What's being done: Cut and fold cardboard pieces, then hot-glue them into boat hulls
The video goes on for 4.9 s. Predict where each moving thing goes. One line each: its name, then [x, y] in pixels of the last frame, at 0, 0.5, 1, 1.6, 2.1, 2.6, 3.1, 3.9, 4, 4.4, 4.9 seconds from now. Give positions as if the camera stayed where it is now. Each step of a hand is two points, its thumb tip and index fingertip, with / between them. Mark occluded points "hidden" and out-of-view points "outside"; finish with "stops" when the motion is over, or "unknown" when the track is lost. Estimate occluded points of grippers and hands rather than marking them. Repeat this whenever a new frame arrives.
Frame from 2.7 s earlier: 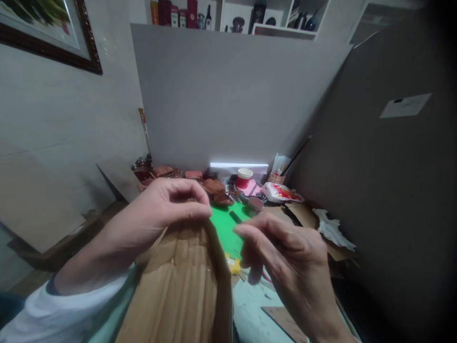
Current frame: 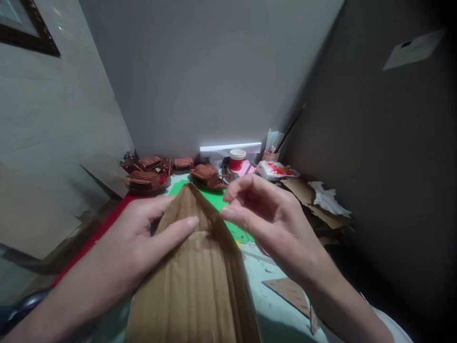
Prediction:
brown cardboard boat hull: [191, 283] [186, 283] [188, 283] [190, 284] [185, 280] [193, 268] [178, 258] [175, 262] [177, 260] [180, 259] [180, 256]
left hand: [202, 219]/[208, 216] [200, 216]/[205, 212] [202, 219]/[205, 215] [202, 220]/[209, 214] [204, 216]/[201, 228] [194, 193]/[198, 188] [169, 173]/[179, 169] [156, 188]/[158, 217] [165, 182]/[169, 204] [156, 199]/[185, 196] [143, 217]/[170, 198]
right hand: [220, 203]/[233, 217] [221, 227]/[225, 241] [223, 232]/[215, 243] [218, 234]/[224, 248] [212, 232]/[205, 229] [270, 185]/[252, 183] [212, 204]/[215, 215] [200, 239]/[193, 223] [201, 233]/[196, 225] [220, 244]/[206, 227] [219, 235]/[203, 221]

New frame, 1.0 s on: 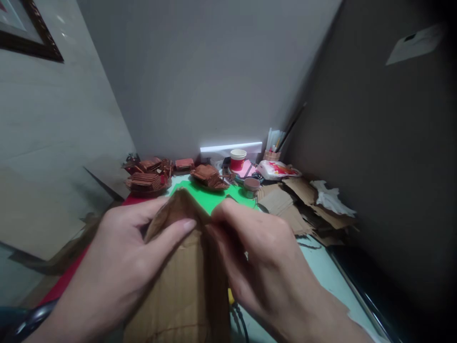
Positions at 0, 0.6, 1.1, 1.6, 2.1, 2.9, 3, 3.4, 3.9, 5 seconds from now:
brown cardboard boat hull: [184, 286] [186, 287] [182, 283] [191, 270] [175, 260] [172, 264] [174, 263] [177, 261] [177, 258] [189, 238]
left hand: [199, 220]/[203, 217] [199, 222]/[207, 215] [201, 217]/[199, 230] [191, 194]/[196, 189] [166, 174]/[177, 171] [152, 189]/[155, 218] [162, 184]/[167, 206] [153, 201]/[181, 197] [140, 219]/[167, 199] [135, 251]/[152, 271]
right hand: [221, 234]/[213, 245] [215, 235]/[221, 251] [210, 233]/[204, 231] [266, 186]/[248, 184] [209, 205]/[213, 216] [198, 240]/[191, 224] [199, 235]/[195, 227] [219, 246]/[205, 228] [216, 237]/[200, 223] [236, 253]/[221, 218]

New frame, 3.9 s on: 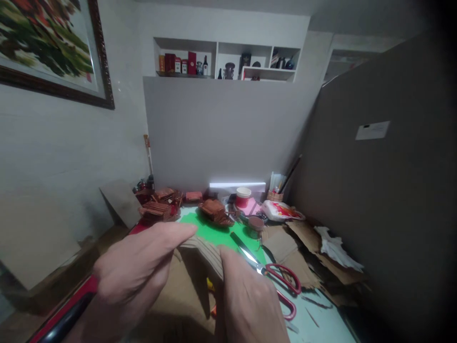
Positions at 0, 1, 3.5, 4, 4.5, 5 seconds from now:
brown cardboard boat hull: [193, 286] [207, 267] [222, 249] [202, 283] [212, 293] [229, 314]
left hand: [167, 247]/[190, 233] [160, 276]/[177, 292] [200, 235]/[198, 216] [207, 237]/[203, 216] [215, 254]/[212, 230] [233, 267]/[226, 247]
right hand: [225, 271]/[212, 257] [242, 280]/[232, 252] [264, 221]/[262, 220] [235, 251]/[225, 256] [244, 272]/[235, 267] [241, 302]/[243, 305]

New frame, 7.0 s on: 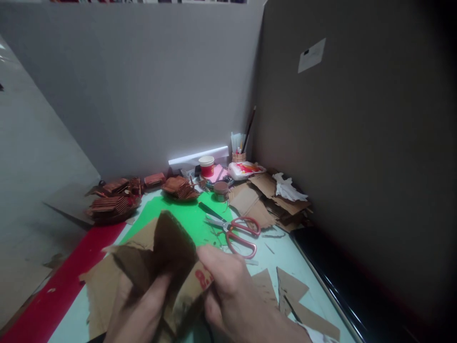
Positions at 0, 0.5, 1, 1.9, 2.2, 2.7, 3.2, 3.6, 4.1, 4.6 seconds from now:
brown cardboard boat hull: [170, 272] [182, 247] [183, 257] [182, 288] [178, 301] [181, 310] [175, 304] [172, 296] [168, 325] [180, 339]
right hand: [202, 281]/[202, 286] [204, 253]/[201, 256] [207, 267]/[201, 274] [212, 254]/[194, 251] [212, 273]/[193, 282] [205, 277]/[190, 277] [199, 269]/[206, 266] [206, 271]/[193, 260] [211, 289]/[192, 270] [216, 303]/[192, 281]

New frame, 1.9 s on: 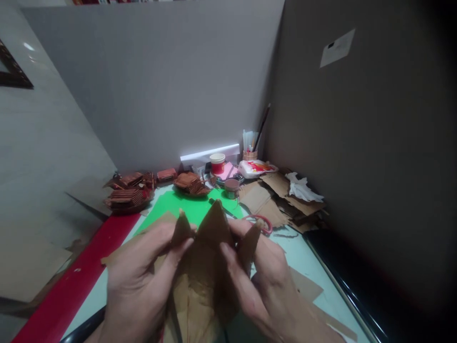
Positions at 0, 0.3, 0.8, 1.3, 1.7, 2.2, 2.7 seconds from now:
brown cardboard boat hull: [204, 274] [200, 286] [200, 295] [196, 288] [194, 281] [195, 305] [206, 319]
left hand: [191, 237]/[198, 228] [187, 243]/[202, 237] [197, 250]/[204, 240] [188, 236]/[185, 230] [191, 240]/[185, 230] [179, 297]/[198, 269] [194, 298]/[206, 279]
right hand: [231, 246]/[215, 241] [231, 264]/[214, 269] [221, 267]/[209, 266] [219, 258]/[227, 256] [225, 262]/[214, 249] [234, 277]/[213, 258] [240, 289]/[214, 268]

